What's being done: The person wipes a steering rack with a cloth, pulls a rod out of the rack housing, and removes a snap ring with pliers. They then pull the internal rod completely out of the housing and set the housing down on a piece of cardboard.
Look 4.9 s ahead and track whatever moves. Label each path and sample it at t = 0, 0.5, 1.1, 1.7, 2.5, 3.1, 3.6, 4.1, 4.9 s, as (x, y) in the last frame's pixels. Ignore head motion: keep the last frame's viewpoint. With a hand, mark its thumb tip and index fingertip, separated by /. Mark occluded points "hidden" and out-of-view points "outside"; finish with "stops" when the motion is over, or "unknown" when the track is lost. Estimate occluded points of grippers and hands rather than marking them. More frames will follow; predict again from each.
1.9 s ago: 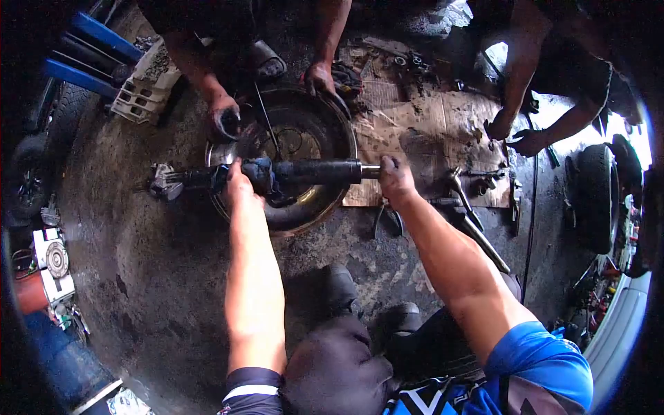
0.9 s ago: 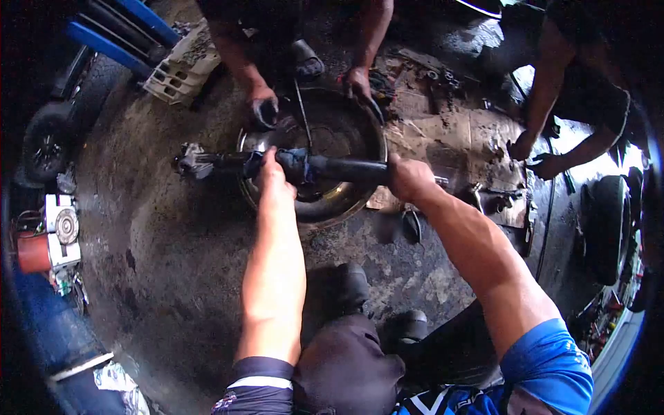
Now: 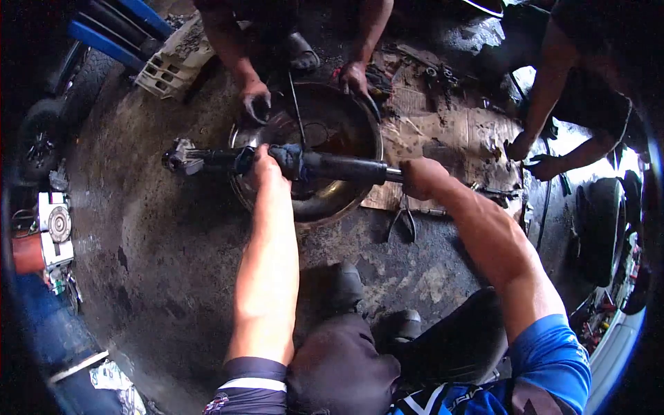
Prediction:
long steel rack rod: (403, 175) (403, 177) (429, 186) (445, 192) (471, 211) (491, 183) (526, 153) (535, 77) (507, 44)
right hand: (411, 183)/(409, 176) (413, 183)/(410, 175) (459, 202)/(460, 185) (406, 186)/(402, 179) (510, 230)/(510, 226) (535, 237)/(537, 233) (539, 166)/(538, 161) (546, 89)/(547, 80) (516, 33)/(516, 33)

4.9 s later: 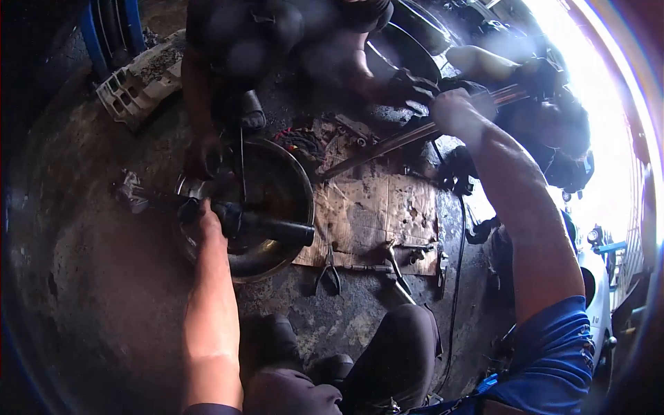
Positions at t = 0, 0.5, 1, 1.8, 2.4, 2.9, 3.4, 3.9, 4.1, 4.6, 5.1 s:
black steering rack housing: (245, 221) (258, 220) (263, 226) (237, 235) (305, 269) (195, 307) (145, 341) (148, 338) (167, 332) (361, 319) (364, 308)
long steel rack rod: (436, 127) (437, 127) (486, 200) stops
dark blue cloth: (226, 216) (223, 216) (220, 216) (215, 225) (189, 248) (132, 303) (105, 322) (111, 339) (122, 337) (211, 340) (217, 330)
left hand: (207, 194)/(209, 207) (206, 193)/(212, 204) (207, 191)/(217, 200) (196, 202)/(204, 204) (163, 220)/(177, 215) (123, 277)/(137, 264) (104, 318)/(113, 306) (104, 328)/(113, 313) (112, 328)/(120, 307) (185, 331)/(197, 316) (197, 310)/(211, 309)
right hand: (445, 117)/(446, 116) (446, 118)/(447, 121) (493, 132)/(488, 144) (300, 245)/(297, 216) (307, 267)/(307, 231) (271, 341)/(260, 277) (238, 359)/(200, 318) (235, 363)/(192, 311) (236, 354)/(210, 305) (293, 312)/(288, 287) (303, 287)/(299, 269)

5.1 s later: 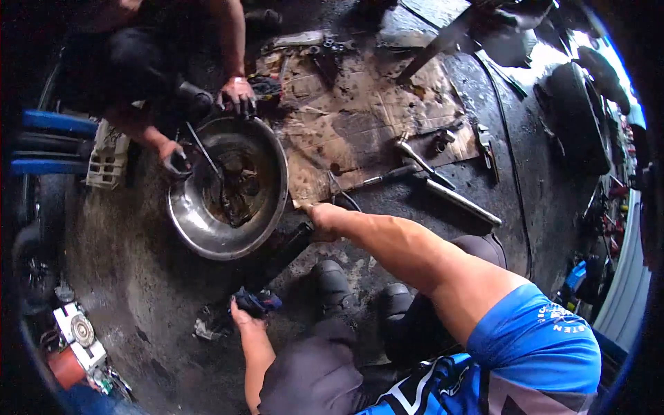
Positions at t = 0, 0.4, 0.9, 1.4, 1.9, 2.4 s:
long steel rack rod: (446, 39) (446, 39) (446, 39) (446, 39) (446, 39) outside
dark blue cloth: (257, 302) (269, 310) (258, 280) (280, 162) (397, 92) (531, 209)
left hand: (232, 293)/(246, 286) (245, 295)/(262, 291) (254, 270)/(255, 262) (267, 155)/(299, 147) (403, 68)/(407, 85) outside
right hand: (312, 230)/(303, 213) (356, 195)/(357, 193) (346, 168)/(358, 147) (283, 179)/(286, 168) (413, 141)/(401, 92) (534, 238)/(536, 211)

